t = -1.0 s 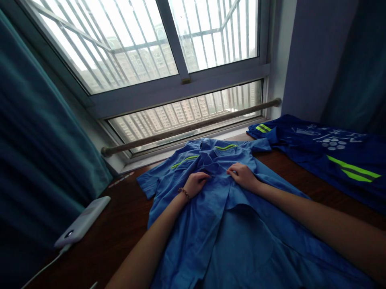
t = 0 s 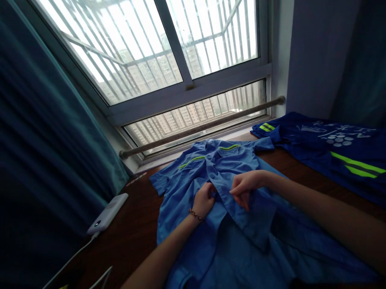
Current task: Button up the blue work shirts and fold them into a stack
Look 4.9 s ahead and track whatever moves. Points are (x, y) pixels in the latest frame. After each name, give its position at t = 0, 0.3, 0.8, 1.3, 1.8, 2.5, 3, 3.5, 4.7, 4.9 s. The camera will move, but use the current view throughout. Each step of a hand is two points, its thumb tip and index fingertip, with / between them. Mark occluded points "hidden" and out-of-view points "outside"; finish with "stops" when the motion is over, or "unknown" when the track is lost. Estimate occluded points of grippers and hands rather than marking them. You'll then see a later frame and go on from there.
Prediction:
light blue work shirt: (232, 209) (229, 210) (225, 210) stops
left hand: (211, 198)/(216, 192) (217, 202)/(219, 195) (216, 197)/(213, 196) (218, 196)/(216, 194) (217, 192)/(216, 188) (216, 193)/(213, 188) (217, 193)/(215, 187) (219, 193)/(216, 187) stops
right hand: (232, 192)/(240, 201) (223, 208)/(230, 200) (226, 204)/(226, 201) (223, 187)/(222, 188) (223, 188)/(221, 184) (220, 188)/(215, 186) (220, 190)/(214, 185) (221, 193)/(215, 187) (218, 189)/(221, 189) (219, 191)/(218, 191)

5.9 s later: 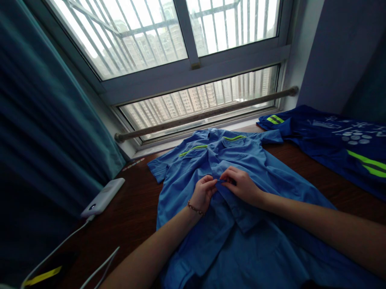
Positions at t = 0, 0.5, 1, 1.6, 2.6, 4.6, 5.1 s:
left hand: (219, 180)/(214, 180) (220, 182)/(212, 180) (220, 182)/(214, 178) (221, 189)/(210, 181) (215, 178)/(208, 179) (229, 194)/(232, 190) (229, 196)/(233, 192)
right hand: (224, 182)/(222, 182) (224, 184)/(222, 183) (222, 181)/(222, 177) (220, 185)/(221, 183) (230, 203)/(225, 198) (228, 179)/(228, 174) (229, 180)/(231, 180)

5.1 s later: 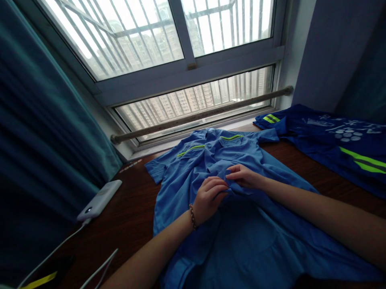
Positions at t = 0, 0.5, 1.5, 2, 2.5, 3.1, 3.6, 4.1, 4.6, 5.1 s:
left hand: (227, 194)/(230, 191) (227, 196)/(231, 191) (224, 191)/(224, 186) (223, 189)/(222, 184) (218, 185)/(219, 174) (221, 190)/(225, 185) (218, 184)/(219, 182) (219, 183)/(219, 186) stops
right hand: (227, 179)/(229, 179) (228, 179)/(229, 181) (226, 173)/(236, 182) (227, 178)/(223, 179) (228, 175)/(223, 177) (223, 190)/(227, 187) (221, 193)/(221, 184) (223, 185)/(221, 184) stops

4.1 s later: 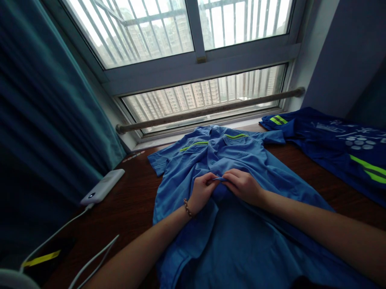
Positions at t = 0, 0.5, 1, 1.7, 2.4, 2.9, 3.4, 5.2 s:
left hand: (221, 181)/(220, 183) (221, 183)/(221, 184) (222, 183)/(219, 186) (221, 182)/(219, 186) (219, 185)/(217, 190) (217, 182)/(219, 180) (219, 180)/(219, 180) unknown
right hand: (225, 183)/(222, 181) (227, 182)/(222, 179) (228, 184)/(221, 181) (227, 184)/(225, 185) (227, 188)/(227, 191) (225, 190)/(222, 193) (227, 179)/(221, 177) unknown

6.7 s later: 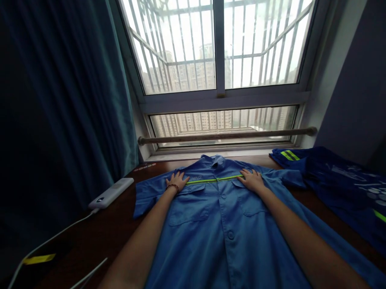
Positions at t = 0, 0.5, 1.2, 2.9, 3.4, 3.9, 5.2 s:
right hand: (239, 177)/(241, 172) (263, 167)/(262, 168) (290, 173)/(293, 171) (275, 159)/(270, 159) (303, 155)/(278, 150) (239, 165)/(238, 157) unknown

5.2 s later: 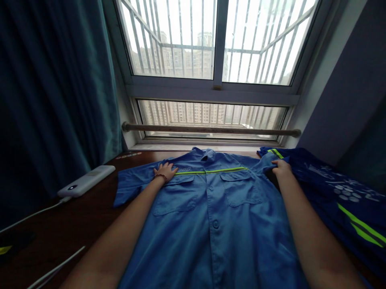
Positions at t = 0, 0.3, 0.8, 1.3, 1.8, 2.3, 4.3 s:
left hand: (177, 168)/(174, 164) (178, 168)/(174, 164) (177, 168)/(174, 164) (194, 163)/(194, 157) (241, 161)/(242, 158) (235, 150)/(233, 150) (157, 151)/(159, 151)

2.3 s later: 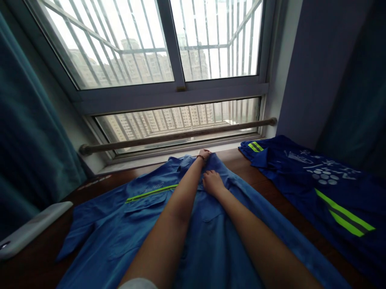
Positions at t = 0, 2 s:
light blue work shirt: (193, 231) (189, 244)
left hand: (213, 153)/(211, 153) (107, 179)/(112, 177)
right hand: (203, 179)/(204, 178) (199, 187)/(202, 178)

